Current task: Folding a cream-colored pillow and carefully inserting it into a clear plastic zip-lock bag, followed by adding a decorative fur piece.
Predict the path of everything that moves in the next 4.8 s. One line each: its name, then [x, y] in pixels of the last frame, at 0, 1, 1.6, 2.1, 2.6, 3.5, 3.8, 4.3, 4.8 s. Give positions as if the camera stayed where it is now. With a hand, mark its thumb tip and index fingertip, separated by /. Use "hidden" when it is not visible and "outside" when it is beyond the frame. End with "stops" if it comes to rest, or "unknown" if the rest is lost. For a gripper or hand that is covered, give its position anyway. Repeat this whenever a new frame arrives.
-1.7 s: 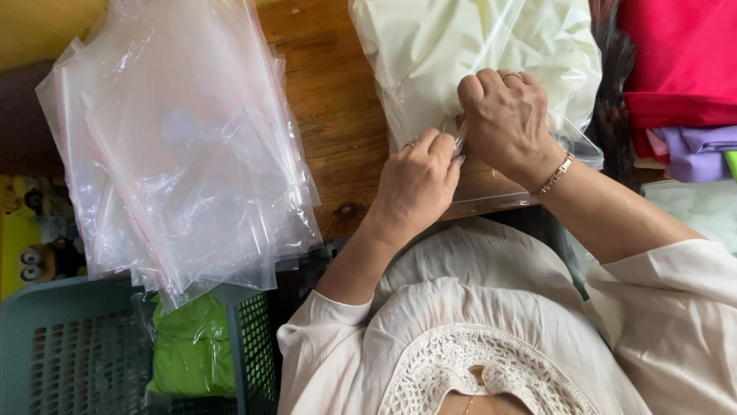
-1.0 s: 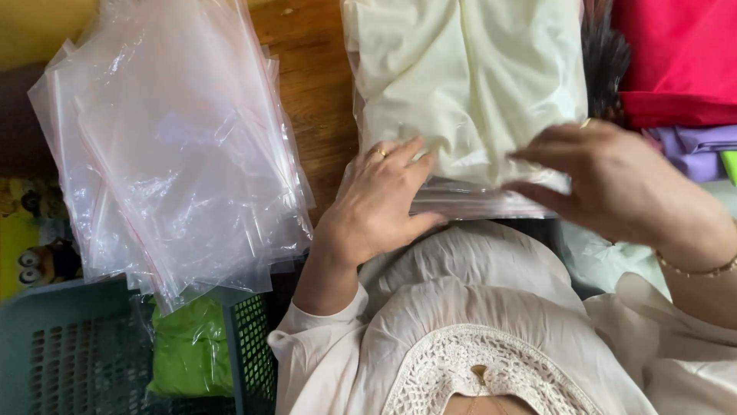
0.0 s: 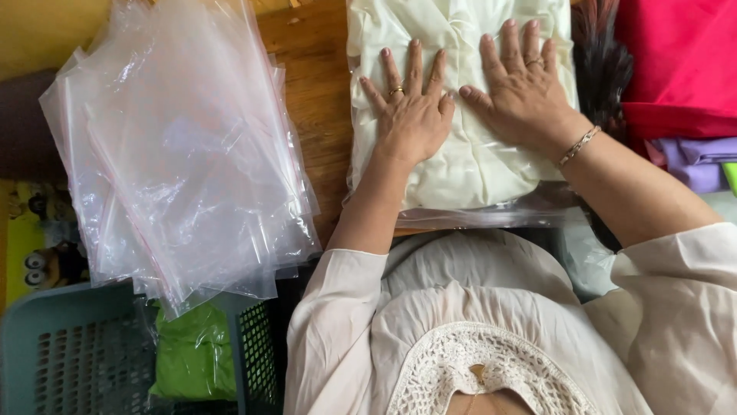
clear zip-lock bag with cream pillow: [461, 106] [459, 142] [454, 124] [458, 127] [457, 127] [453, 126] [454, 127] [452, 125] [456, 121]
left hand: [451, 90]/[439, 48] [451, 59]/[457, 15] [435, 59]/[427, 18] [406, 44]/[343, 15] [418, 48]/[399, 4] [423, 67]/[408, 28] [425, 66]/[408, 27] [407, 55]/[375, 49] [396, 103]/[372, 86]
right hand: [458, 92]/[481, 37] [459, 63]/[481, 9] [442, 74]/[453, 34] unknown

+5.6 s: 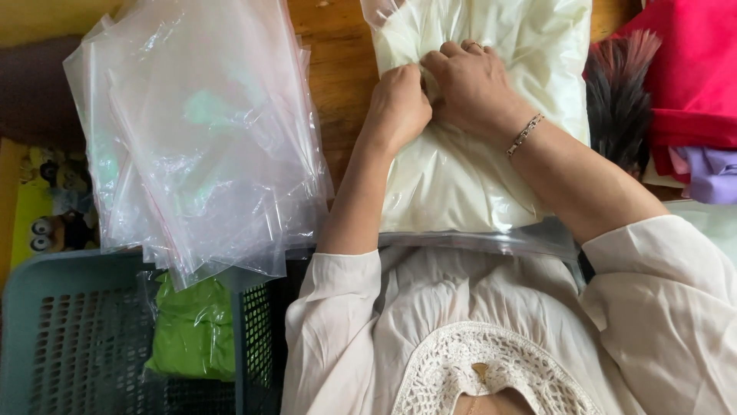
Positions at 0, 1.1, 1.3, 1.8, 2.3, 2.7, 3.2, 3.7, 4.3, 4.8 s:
clear zip-lock bag with cream pillow: [484, 113] [485, 107] [483, 103] [491, 112] [489, 104] [484, 92] [485, 92] [479, 107] stops
left hand: [411, 92]/[415, 96] [420, 106]/[417, 111] [408, 123]/[412, 117] [399, 92]/[398, 90] [434, 116]/[409, 75] [431, 141]/[429, 133] [428, 121]/[422, 115] [440, 92]/[424, 62] [467, 93]/[437, 48] [465, 93]/[433, 55]
right hand: [427, 102]/[429, 62] [425, 102]/[434, 60] [445, 81]/[444, 72] [459, 96]/[448, 39] [448, 144]/[450, 61] [456, 85]/[469, 77] [455, 105]/[443, 27] [456, 216]/[434, 173] [474, 76]/[504, 27] [481, 95]/[505, 45]

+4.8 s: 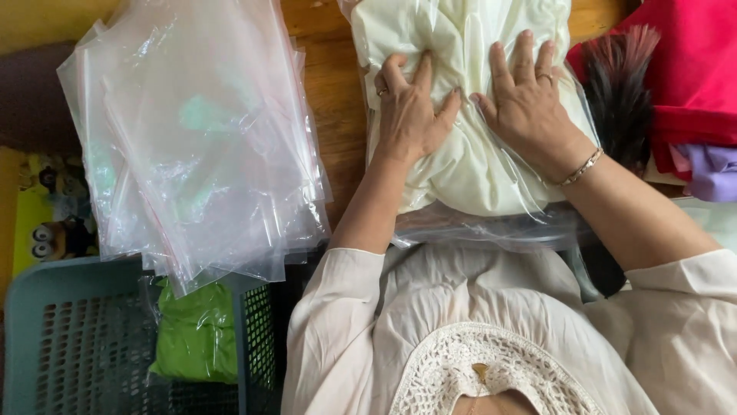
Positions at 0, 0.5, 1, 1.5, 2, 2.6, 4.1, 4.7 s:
clear zip-lock bag with cream pillow: [472, 110] [472, 109] [476, 102] [474, 103] [470, 105] [470, 105] [475, 107] [471, 93]
left hand: [459, 91]/[427, 53] [461, 87]/[426, 48] [456, 92]/[443, 50] [455, 111]/[441, 66] [446, 138]/[428, 92] [446, 145]/[409, 94] [481, 69]/[470, 28] [468, 30]/outside
right hand: [475, 94]/[498, 42] [488, 89]/[505, 47] [459, 102]/[467, 48] [450, 130]/[463, 67] [467, 165]/[479, 104] [537, 86]/[589, 36] [507, 43]/[512, 2] [485, 52]/[501, 7]

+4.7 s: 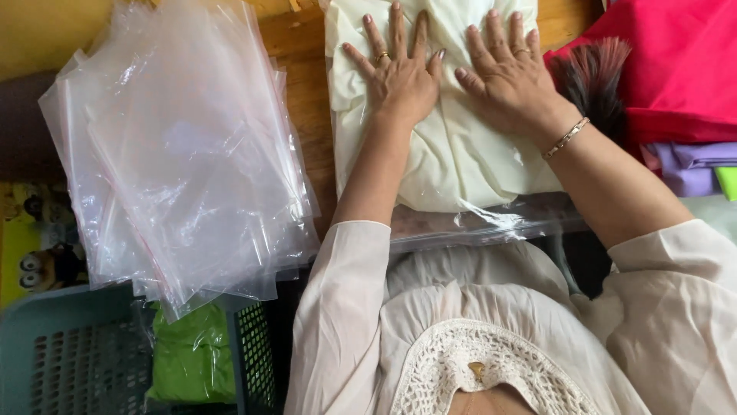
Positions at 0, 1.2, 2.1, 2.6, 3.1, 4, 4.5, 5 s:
clear zip-lock bag with cream pillow: [449, 110] [440, 128] [441, 127] [448, 128] [475, 105] [471, 102] [486, 115] [461, 86]
left hand: [442, 51]/[422, 12] [405, 59]/[404, 32] [425, 49]/[401, 15] [441, 57]/[378, 2] [470, 74]/[443, 16] [410, 52]/[359, 24] [396, 103]/[379, 108] [417, 57]/[397, 17]
right hand: [459, 72]/[472, 27] [455, 38]/[485, 15] [447, 58]/outside [505, 90]/[514, 73] [501, 65]/[541, 34] [523, 84]/[576, 88] unknown

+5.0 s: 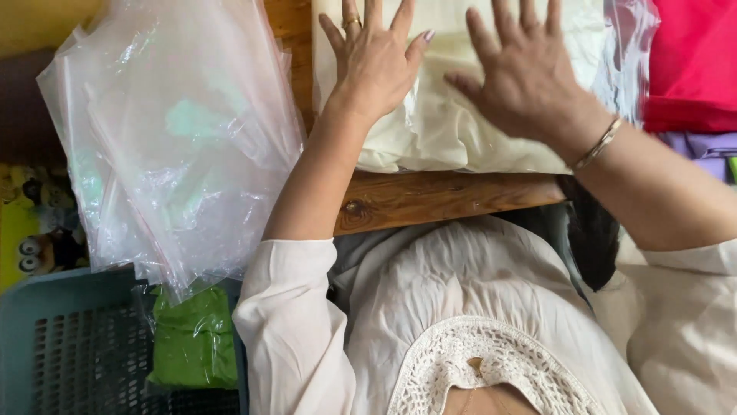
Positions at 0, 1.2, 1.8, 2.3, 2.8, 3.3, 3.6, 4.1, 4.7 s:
clear zip-lock bag with cream pillow: [472, 67] [485, 55] [476, 52] [461, 71] [465, 76] [454, 68] [449, 64] [441, 68] [425, 79]
left hand: [428, 35]/outside [439, 140]/[400, 62] [406, 84]/[427, 51] [388, 112]/[410, 91] [502, 132]/[477, 62] [520, 85]/[517, 44] [528, 80]/[524, 35] [492, 70]/[483, 20] [483, 82]/[445, 33]

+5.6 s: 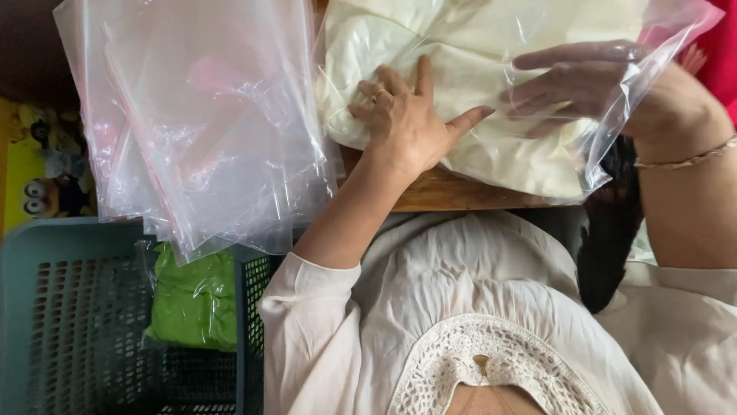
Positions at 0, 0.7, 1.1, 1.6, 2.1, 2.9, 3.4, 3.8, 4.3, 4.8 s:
clear zip-lock bag with cream pillow: [478, 78] [489, 85] [488, 89] [501, 76] [491, 83] [528, 97] [515, 100] [513, 95] [510, 96] [512, 88]
left hand: [486, 112]/[420, 59] [486, 89]/[465, 34] [514, 106]/[482, 46] [434, 50]/outside [497, 176]/[511, 88] [411, 131]/[456, 76] [514, 90]/[486, 28] [511, 82]/[480, 37] [517, 47]/[491, 24] [507, 3]/outside
right hand: [591, 71]/[522, 74] [582, 177]/[587, 198] [674, 46]/[654, 57] [604, 142]/[599, 138] [620, 37]/[658, 15] [635, 116]/[689, 177] [516, 114]/[558, 34] [503, 116]/[526, 49] [498, 118]/[529, 42] [529, 76]/[530, 35]

